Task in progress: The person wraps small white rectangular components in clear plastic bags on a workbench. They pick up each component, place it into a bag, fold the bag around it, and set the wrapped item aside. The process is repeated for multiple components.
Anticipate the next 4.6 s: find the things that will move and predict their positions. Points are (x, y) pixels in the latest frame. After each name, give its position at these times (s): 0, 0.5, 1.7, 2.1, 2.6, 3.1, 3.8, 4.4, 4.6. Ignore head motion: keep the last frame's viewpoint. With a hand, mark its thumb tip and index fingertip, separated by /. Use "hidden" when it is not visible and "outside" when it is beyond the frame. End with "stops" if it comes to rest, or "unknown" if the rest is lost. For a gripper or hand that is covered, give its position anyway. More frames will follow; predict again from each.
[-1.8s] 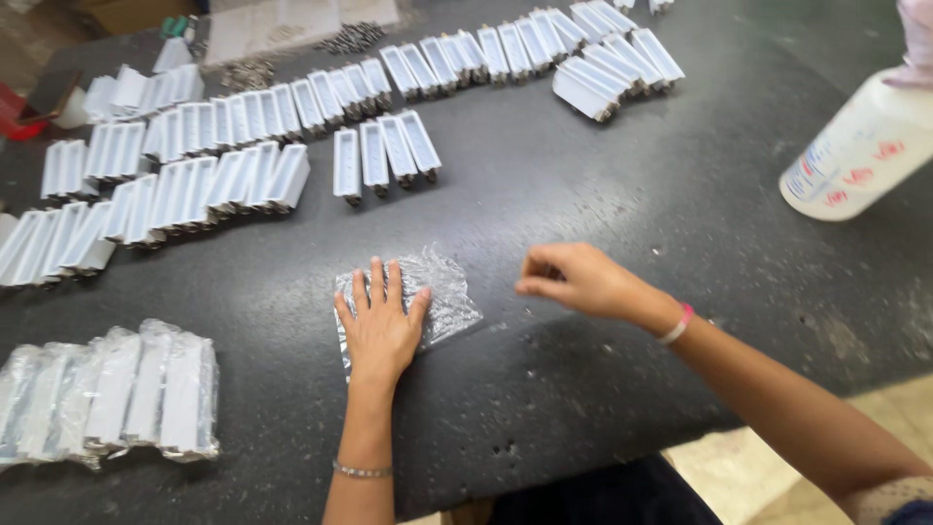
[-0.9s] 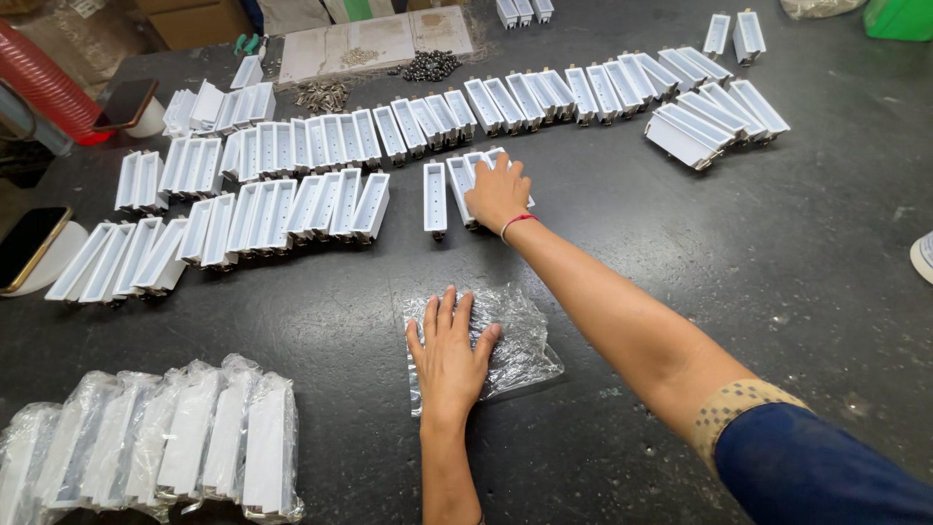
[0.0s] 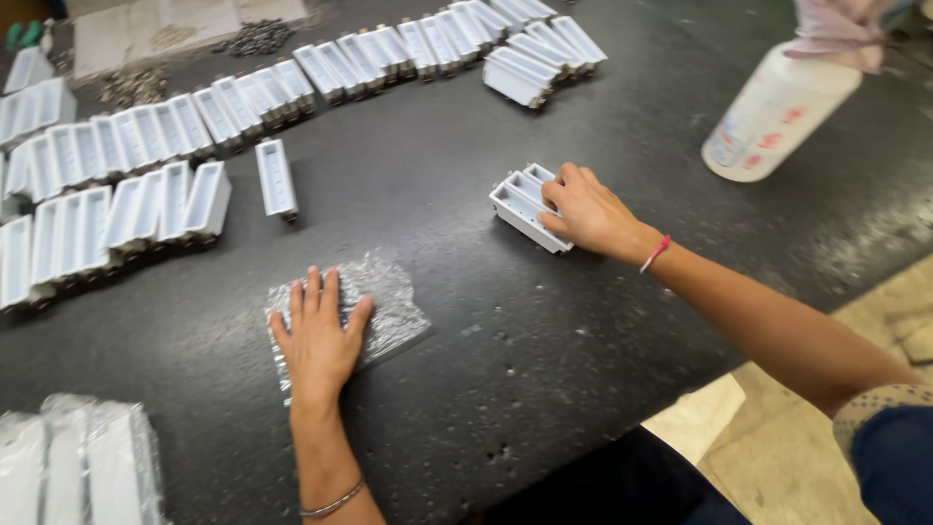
white rectangular component: (526, 220) (553, 221) (514, 362) (481, 369) (490, 379) (498, 365) (474, 393) (513, 406) (536, 423)
white rectangular component: (532, 195) (560, 201) (575, 218) stops
white rectangular component: (544, 178) (580, 188) (608, 208) stops
clear plastic bag: (351, 318) (362, 339) (431, 359) (485, 362) (497, 365) (499, 363) (477, 394) (491, 375) (504, 393)
left hand: (370, 300)/(331, 271) (385, 326)/(346, 293) (509, 385)/(494, 333) (580, 389)/(572, 340) (417, 387)/(394, 363) (425, 419)/(413, 387) (442, 365)/(432, 356) (443, 427)/(429, 450) (444, 463)/(411, 465)
right hand: (542, 219)/(551, 206) (552, 252)/(566, 230) (539, 375)/(510, 370) (529, 400)/(515, 398) (523, 408)/(523, 393) (529, 399)/(525, 373) (529, 405)/(510, 390) (553, 403)/(524, 366) (559, 403)/(529, 376)

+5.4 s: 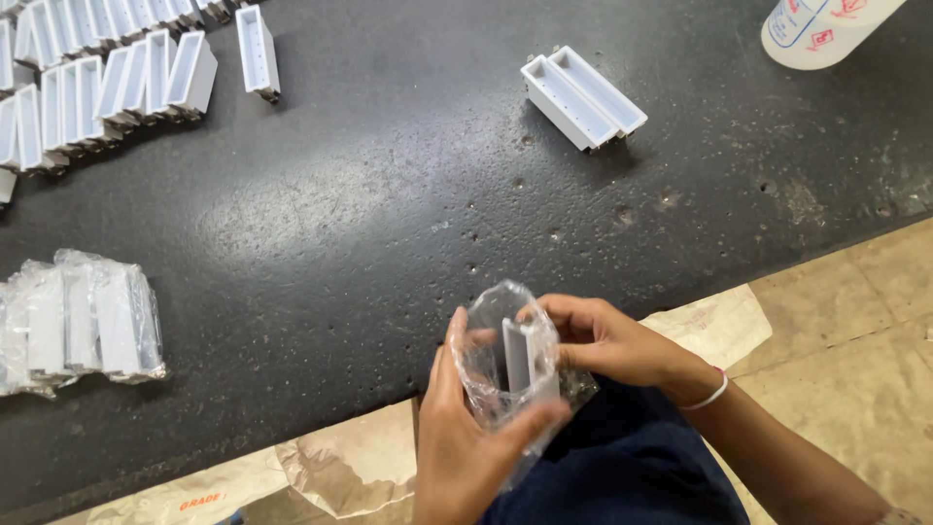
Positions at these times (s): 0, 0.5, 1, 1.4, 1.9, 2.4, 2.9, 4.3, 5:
white rectangular component: (528, 365) (532, 420) (544, 425) (550, 426) (548, 450) (545, 445) (534, 373) (515, 384) (535, 451)
clear plastic bag: (510, 365) (516, 423) (515, 447) (522, 431) (532, 446) (533, 435) (516, 349) (498, 366) (519, 437)
left hand: (556, 397)/(458, 303) (495, 392)/(491, 391) (463, 414)/(452, 414) (505, 513)/(446, 379) (502, 422)/(491, 412) (507, 405)/(486, 403) (549, 456)/(531, 430) (520, 409)/(504, 384) (500, 417)/(487, 402)
right hand: (546, 359)/(517, 326) (556, 416)/(511, 360) (531, 417)/(507, 368) (537, 400)/(514, 365) (535, 434)/(506, 379) (528, 426)/(497, 373) (523, 337)/(511, 310) (507, 388)/(489, 330) (524, 446)/(494, 384)

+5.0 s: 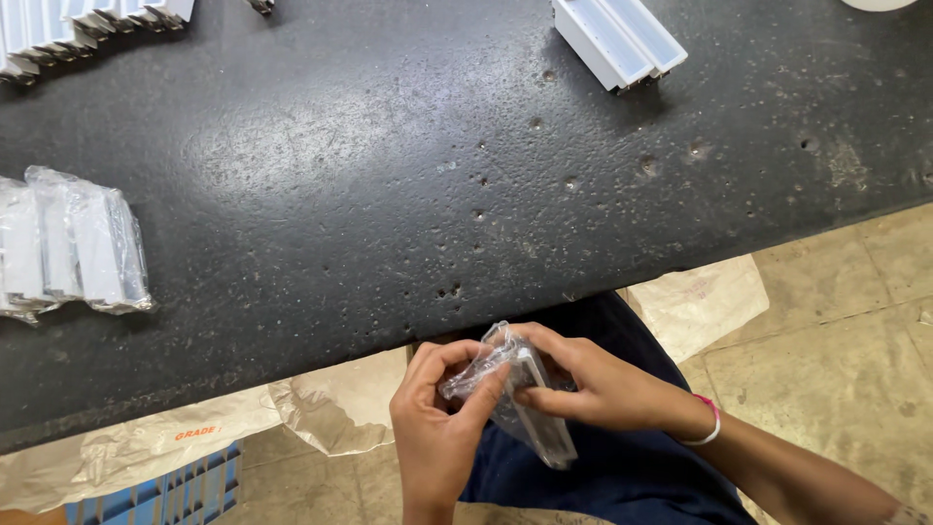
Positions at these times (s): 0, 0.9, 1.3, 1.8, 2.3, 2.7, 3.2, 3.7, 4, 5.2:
white rectangular component: (534, 405) (542, 424) (553, 426) (556, 439) (564, 448) stops
clear plastic bag: (518, 391) (533, 409) (547, 413) (550, 425) (564, 438) (566, 442) (568, 446) (562, 435) stops
left hand: (501, 370)/(488, 354) (519, 389)/(488, 332) (537, 401)/(535, 367) (548, 423)/(534, 394) (564, 443)/(541, 406) (562, 451)/(540, 404) (557, 464)/(547, 403) (559, 458)/(542, 401) (554, 457)/(542, 399) (561, 459)/(549, 409)
right hand: (523, 400)/(495, 337) (541, 426)/(510, 354) (561, 439)/(529, 377) (568, 423)/(530, 366) (598, 444)/(541, 393) (594, 448)/(548, 400) (590, 427)/(547, 408) (576, 388)/(567, 373) (589, 401)/(550, 403) (589, 447)/(548, 377)

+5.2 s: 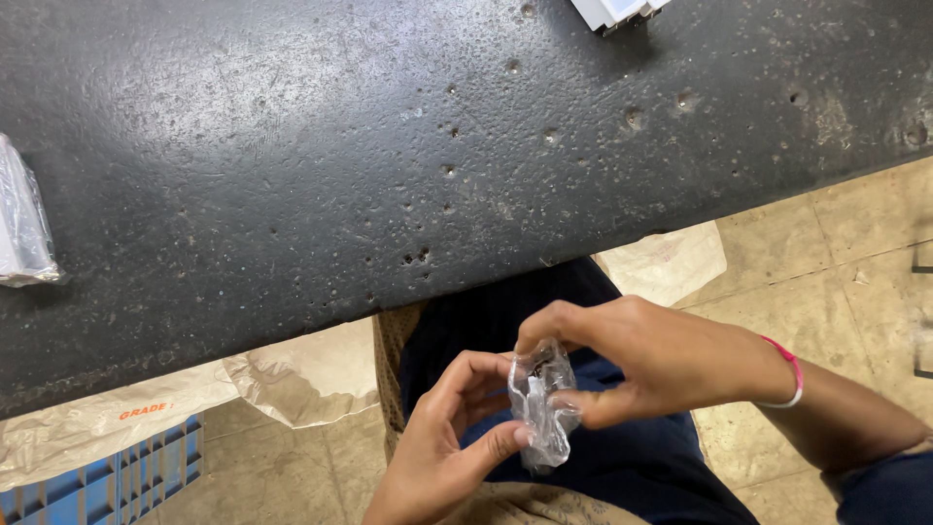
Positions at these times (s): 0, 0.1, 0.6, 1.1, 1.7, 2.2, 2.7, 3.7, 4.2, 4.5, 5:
white rectangular component: (542, 419) (543, 418) (549, 426) (548, 427) (534, 430) (532, 427) (535, 425) (523, 427) (524, 427) (524, 430) (530, 436)
clear plastic bag: (542, 408) (545, 411) (552, 428) (551, 422) (530, 414) (532, 414) (533, 413) (520, 420) (523, 420) (525, 425) (530, 435)
left hand: (535, 430)/(522, 378) (535, 431)/(520, 385) (535, 475)/(518, 396) (573, 481)/(529, 384) (511, 394)/(495, 379) (498, 404)/(514, 384) (530, 403)/(518, 341) (506, 384)/(493, 357) (506, 389)/(511, 381) (496, 395)/(511, 384) (496, 407)/(517, 401)
right hand: (564, 417)/(522, 346) (573, 423)/(523, 352) (571, 409)/(513, 351) (561, 406)/(499, 313) (547, 396)/(538, 321) (537, 400)/(529, 327) (542, 386)/(526, 323) (531, 389)/(541, 384) (543, 371)/(530, 354) (534, 386)/(514, 370) (545, 405)/(534, 391)

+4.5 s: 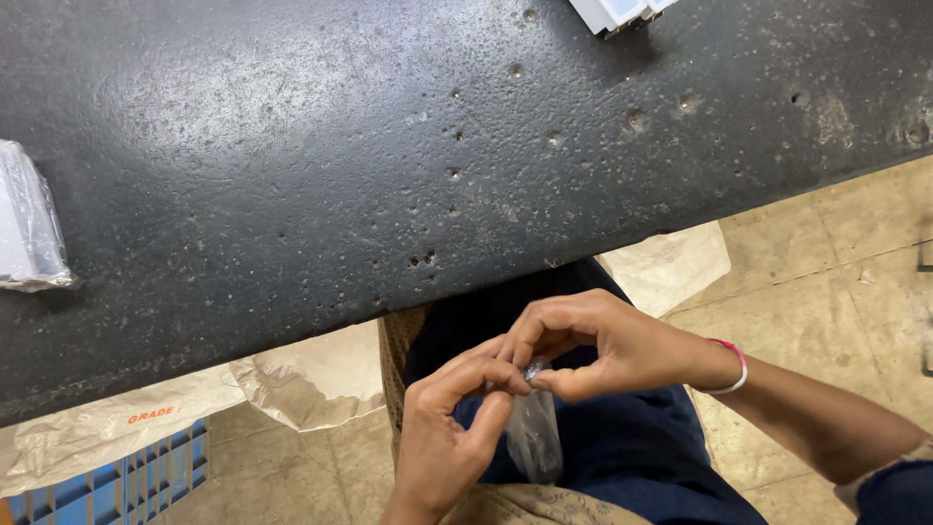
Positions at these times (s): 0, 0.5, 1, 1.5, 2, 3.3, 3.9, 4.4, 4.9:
white rectangular component: (534, 429) (539, 434) (536, 430) (534, 407) (61, 187) (46, 202) stops
clear plastic bag: (534, 423) (539, 434) (536, 427) (534, 402) (54, 178) (59, 204) stops
left hand: (504, 394)/(519, 384) (505, 406)/(525, 400) (516, 395)/(512, 385) (556, 434)/(539, 362) (135, 177)/(57, 165) outside (348, 353)/(354, 349) (348, 351)/(325, 350) (241, 449)/(215, 456)
right hand: (542, 385)/(521, 369) (553, 404)/(542, 390) (551, 387)/(537, 386) (574, 396)/(554, 368) (550, 186)/(536, 171) (549, 190)/(542, 179) (600, 160)/(604, 162) (641, 157)/(645, 158) (591, 170)/(597, 169)

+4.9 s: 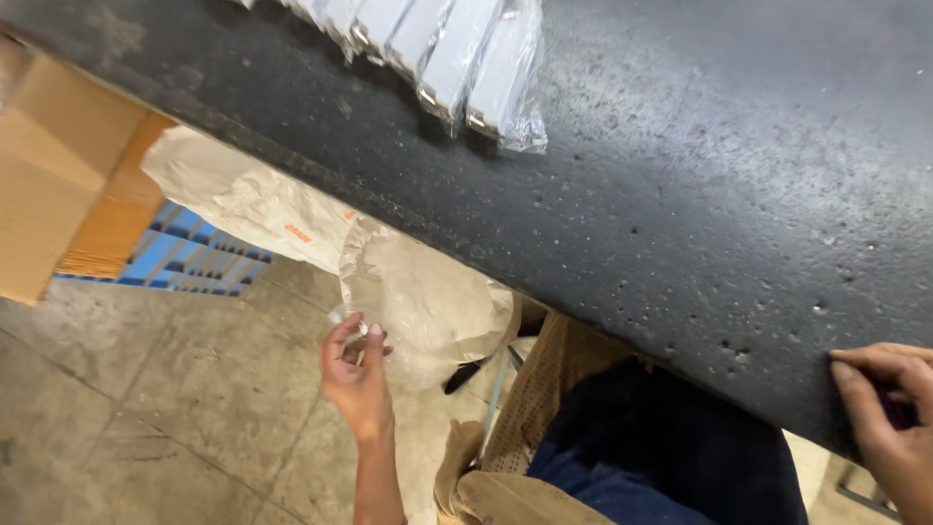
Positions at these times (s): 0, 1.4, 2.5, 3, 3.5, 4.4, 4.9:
clear plastic bag: (350, 332) (794, 218) (818, 278) (791, 273) (708, 295) (711, 261) (727, 259)
left hand: (378, 326)/(357, 313) (743, 232)/(748, 216) (823, 418)/(861, 413) (798, 438)/(847, 433) (702, 196)/(668, 201) (672, 167)/(647, 163) (676, 165)/(655, 167)
right hand: (842, 370)/(849, 374) (841, 263)/(869, 250) (714, 269)/(773, 198) (721, 268)/(808, 181) (665, 355)/(721, 245) (780, 319)/(813, 273) (858, 325)/(871, 316)

